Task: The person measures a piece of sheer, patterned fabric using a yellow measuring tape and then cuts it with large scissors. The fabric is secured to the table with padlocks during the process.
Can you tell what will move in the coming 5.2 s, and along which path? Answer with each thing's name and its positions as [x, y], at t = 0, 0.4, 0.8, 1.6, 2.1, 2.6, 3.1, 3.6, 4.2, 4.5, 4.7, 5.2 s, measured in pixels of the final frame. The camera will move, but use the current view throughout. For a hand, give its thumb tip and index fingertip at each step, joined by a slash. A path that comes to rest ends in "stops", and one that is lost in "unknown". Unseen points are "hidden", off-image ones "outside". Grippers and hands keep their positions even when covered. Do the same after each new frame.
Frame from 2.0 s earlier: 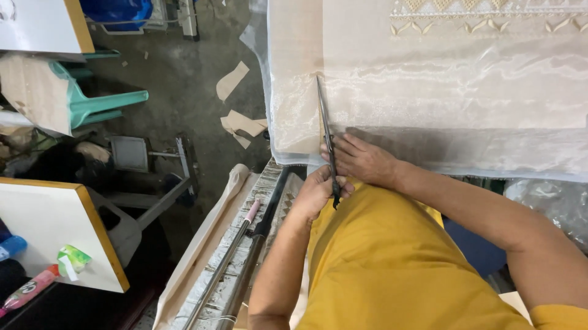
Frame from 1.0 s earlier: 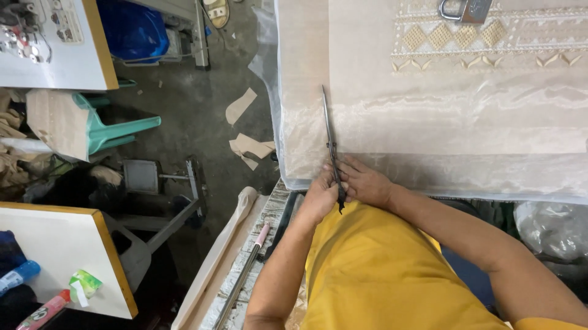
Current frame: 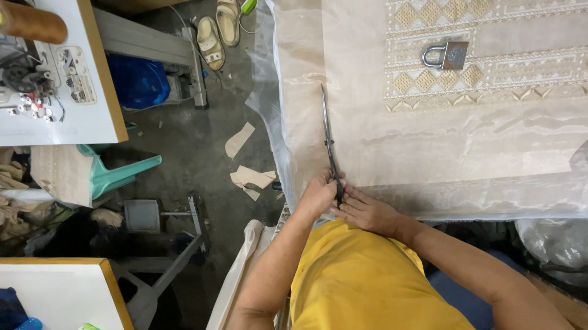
large black-handled scissors: [329, 145] [329, 141] [326, 124] [322, 86] [319, 66] [317, 45] [316, 22] outside outside outside outside [390, 100]
left hand: [345, 182]/[348, 180] [344, 178]/[346, 175] [341, 161]/[342, 158] [333, 123]/[334, 120] [321, 105]/[330, 101] [318, 85]/[326, 80] [317, 61]/[325, 59] [315, 35]/[324, 33] [325, 7]/[331, 6] outside outside [356, 131]/[359, 122]

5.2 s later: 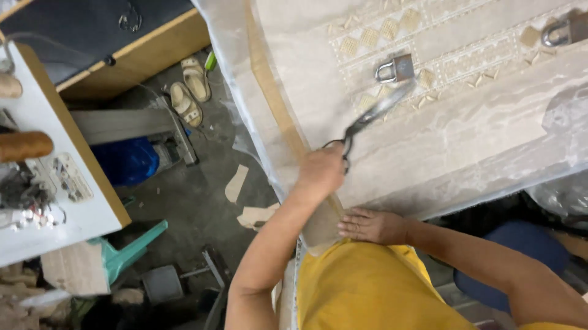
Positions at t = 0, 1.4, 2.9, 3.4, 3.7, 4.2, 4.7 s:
large black-handled scissors: [362, 123] [386, 136] stops
strip of sheer white fabric: [266, 138] [263, 180] outside outside outside outside outside
left hand: [340, 162]/[340, 152] [309, 225]/[307, 222] outside outside outside outside outside

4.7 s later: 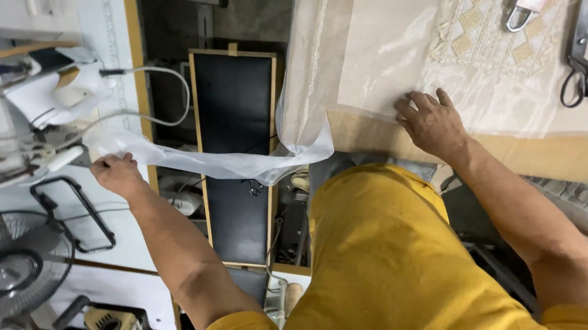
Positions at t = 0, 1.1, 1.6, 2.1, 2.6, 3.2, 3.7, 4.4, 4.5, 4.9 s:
large black-handled scissors: [578, 53] [578, 53] [584, 35] outside [414, 114] [332, 177] [321, 158] [325, 136] [326, 135] [330, 117]
strip of sheer white fabric: [225, 165] [270, 120] stops
left hand: [106, 158]/[110, 158] [366, 154]/[361, 141] [375, 152]/[367, 139] [391, 158]/[385, 145] [440, 162]/[442, 160] [345, 208]/[342, 204] [329, 189]/[328, 183] [332, 171]/[331, 166] [333, 168]/[332, 165] [337, 152]/[337, 149]
right hand: [399, 119]/[397, 102] [399, 119]/[400, 110] [574, 50]/[567, 56] outside [414, 122]/[405, 109] [372, 104]/[375, 66] stops

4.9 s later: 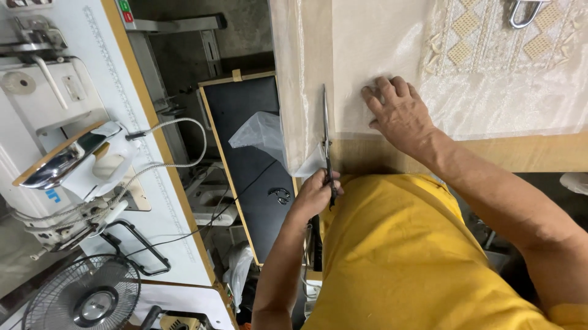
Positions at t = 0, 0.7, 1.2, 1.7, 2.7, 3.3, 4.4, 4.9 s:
large black-handled scissors: [327, 145] [324, 129] [323, 106] [319, 73] outside outside outside outside
left hand: [337, 182]/[339, 176] [338, 170]/[340, 168] [335, 150]/[335, 150] [331, 119]/[334, 117] [330, 36]/[331, 37] outside outside outside
right hand: [373, 126]/[366, 92] [345, 168]/[334, 157] [325, 173]/[324, 153] [324, 175]/[321, 150] [321, 171]/[308, 143] [329, 147]/[310, 142] [330, 157]/[311, 141] unknown

